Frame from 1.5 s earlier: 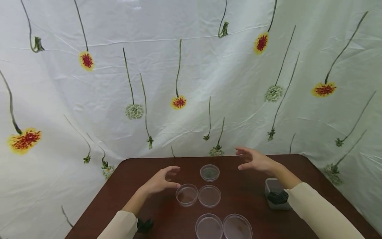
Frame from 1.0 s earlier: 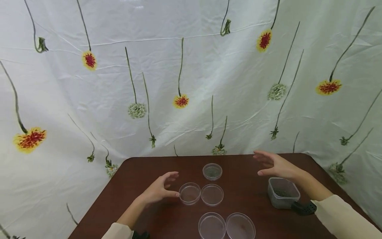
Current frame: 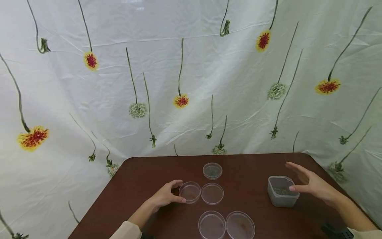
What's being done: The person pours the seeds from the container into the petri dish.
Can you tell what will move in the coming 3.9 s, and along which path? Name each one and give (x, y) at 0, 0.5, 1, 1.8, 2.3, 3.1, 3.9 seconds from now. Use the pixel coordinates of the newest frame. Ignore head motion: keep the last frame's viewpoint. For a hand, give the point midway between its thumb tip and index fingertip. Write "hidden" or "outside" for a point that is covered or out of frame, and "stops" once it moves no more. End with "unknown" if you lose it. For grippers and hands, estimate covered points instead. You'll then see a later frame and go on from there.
square clear plastic seed container: (283, 191) (283, 191) (283, 192) (282, 182) (273, 175) (249, 167) (222, 166)
right hand: (279, 173) (278, 184) (276, 186) (275, 176) (266, 169) (242, 162) (216, 161)

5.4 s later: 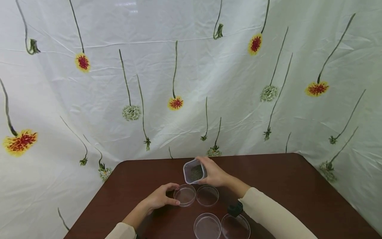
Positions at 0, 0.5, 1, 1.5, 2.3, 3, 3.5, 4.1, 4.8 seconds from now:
square clear plastic seed container: (195, 171) (192, 175) (190, 178) (188, 180) stops
right hand: (188, 170) (185, 173) (183, 177) (181, 177) stops

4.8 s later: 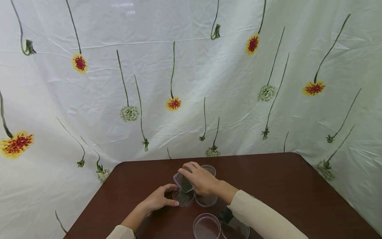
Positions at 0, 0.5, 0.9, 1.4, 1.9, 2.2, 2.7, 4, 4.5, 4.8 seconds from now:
square clear plastic seed container: (185, 181) (187, 179) (188, 174) (188, 173) (190, 173) (190, 172) (198, 170) (240, 171) (256, 174) (261, 180)
right hand: (178, 178) (180, 175) (180, 172) (181, 171) (184, 168) (185, 166) (192, 165) (233, 167) (248, 170) (254, 175)

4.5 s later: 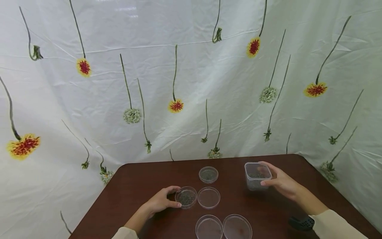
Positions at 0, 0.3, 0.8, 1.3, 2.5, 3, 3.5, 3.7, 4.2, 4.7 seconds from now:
square clear plastic seed container: (258, 176) (264, 181) (268, 185) stops
right hand: (250, 172) (256, 176) (261, 180) (262, 181) (263, 165) (248, 162) (230, 167) (225, 169) (210, 177) (207, 189)

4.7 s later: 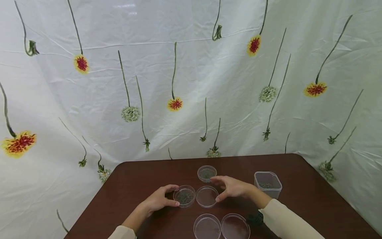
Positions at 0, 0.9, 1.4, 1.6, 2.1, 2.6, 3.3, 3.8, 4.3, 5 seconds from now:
clear round petri dish lid: (207, 197) (207, 197) (203, 193) (201, 192) (194, 187) (191, 187) (183, 193) stops
right hand: (206, 188) (201, 194) (197, 187) (194, 186) (183, 184) (179, 183) (174, 191) (176, 192) (175, 192) (179, 185)

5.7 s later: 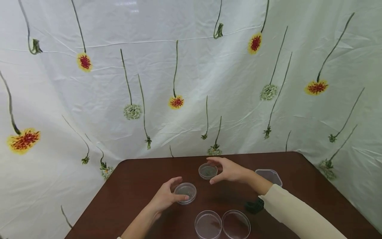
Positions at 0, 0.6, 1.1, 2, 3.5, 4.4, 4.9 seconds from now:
square clear plastic seed container: (269, 182) (269, 182) (269, 182) (268, 183) (257, 177) (231, 189) (223, 195)
left hand: (178, 187) (189, 205) (196, 217) (197, 223) stops
right hand: (200, 168) (228, 166) (254, 165) (261, 178) (249, 172) (223, 187) (215, 194)

